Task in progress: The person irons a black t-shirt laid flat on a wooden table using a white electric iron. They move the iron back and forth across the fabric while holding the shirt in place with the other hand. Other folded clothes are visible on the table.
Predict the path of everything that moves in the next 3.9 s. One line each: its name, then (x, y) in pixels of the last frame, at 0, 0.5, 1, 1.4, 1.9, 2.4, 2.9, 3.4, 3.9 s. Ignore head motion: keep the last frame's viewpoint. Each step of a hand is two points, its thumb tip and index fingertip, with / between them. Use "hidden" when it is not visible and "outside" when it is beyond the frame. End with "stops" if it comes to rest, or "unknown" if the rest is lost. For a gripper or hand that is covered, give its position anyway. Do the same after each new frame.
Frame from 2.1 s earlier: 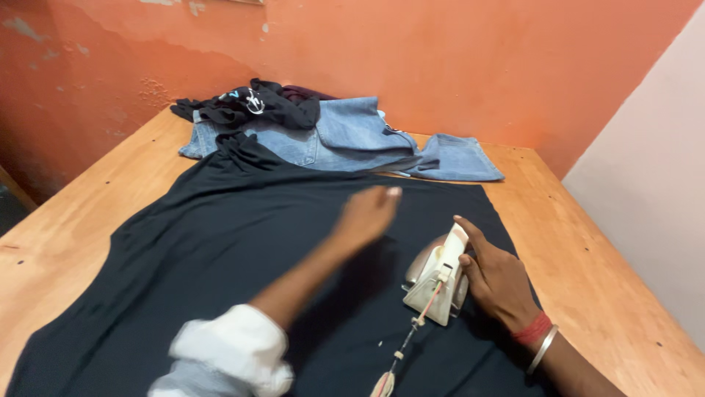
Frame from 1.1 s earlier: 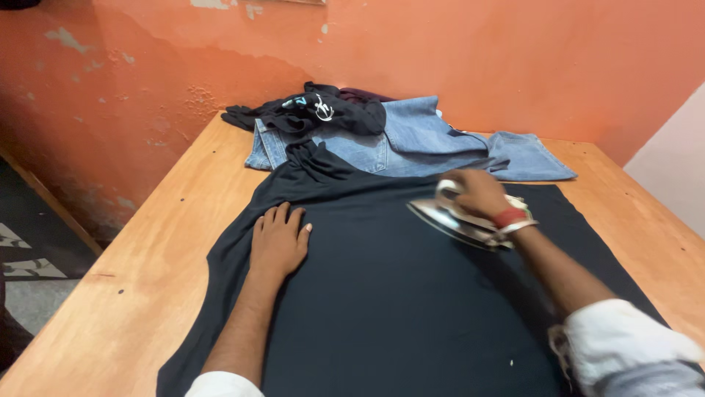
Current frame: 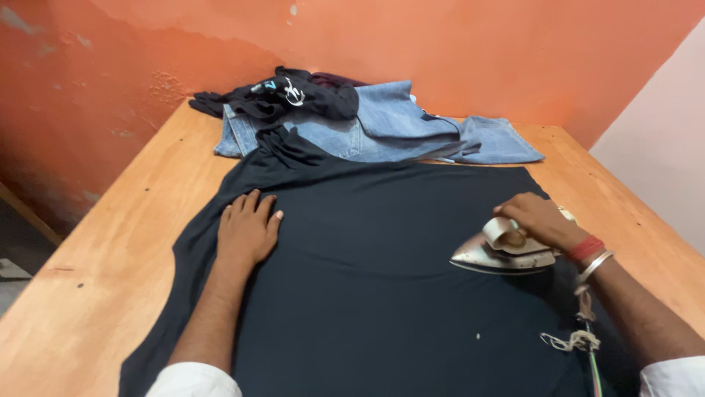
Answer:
white electric iron: (509, 248) (409, 292) (417, 347) (361, 323) (418, 233) (523, 222) (372, 220) (475, 214) (465, 208)
right hand: (503, 219)/(495, 215) (370, 274)/(385, 282) (408, 394)/(420, 387) (317, 338)/(347, 338) (387, 201)/(404, 211) (501, 185)/(510, 197) (343, 183)/(358, 193) (454, 174)/(469, 184) (443, 168)/(456, 177)

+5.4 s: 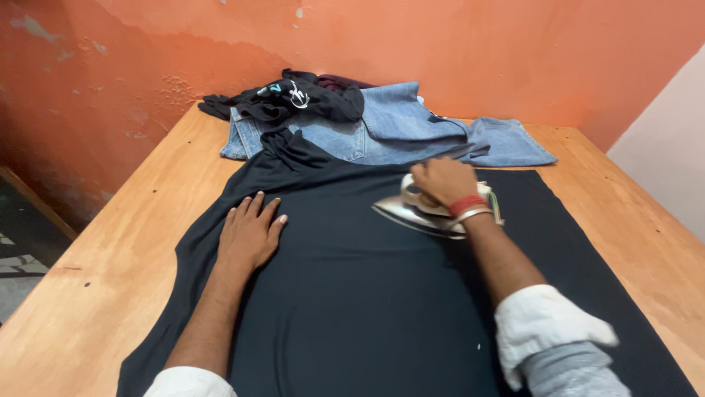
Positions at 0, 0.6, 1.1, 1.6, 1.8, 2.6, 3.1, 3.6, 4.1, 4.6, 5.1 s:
white electric iron: (433, 210) (444, 233) (472, 249) (424, 272) (484, 286) (430, 230) (434, 255) (443, 309) (398, 226) (488, 256) (481, 217)
left hand: (283, 218)/(276, 197) (282, 218)/(276, 198) (311, 224)/(305, 201) (322, 236)/(319, 211) stops
right hand: (418, 174)/(430, 177) (434, 205)/(437, 201) (460, 218)/(460, 210) (405, 230)/(431, 245) (466, 243)/(493, 258) (416, 185)/(432, 200) (418, 214)/(437, 226) (431, 277)/(410, 254) (378, 173)/(396, 193) (474, 193)/(490, 232) (476, 159)/(484, 191)

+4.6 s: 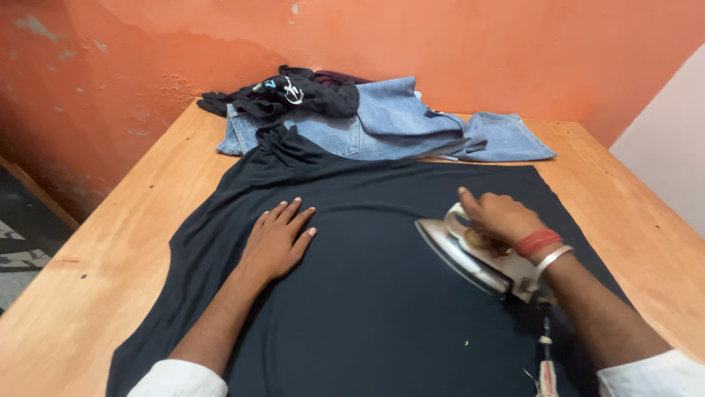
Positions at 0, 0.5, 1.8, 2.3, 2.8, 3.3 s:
white electric iron: (479, 254) (475, 215) (411, 199) (411, 227) (390, 223) (375, 198)
right hand: (466, 190)/(482, 230) (470, 156)/(479, 188) (397, 149)/(413, 169) (395, 180)/(413, 202) (370, 176)/(389, 194) (361, 153)/(377, 168)

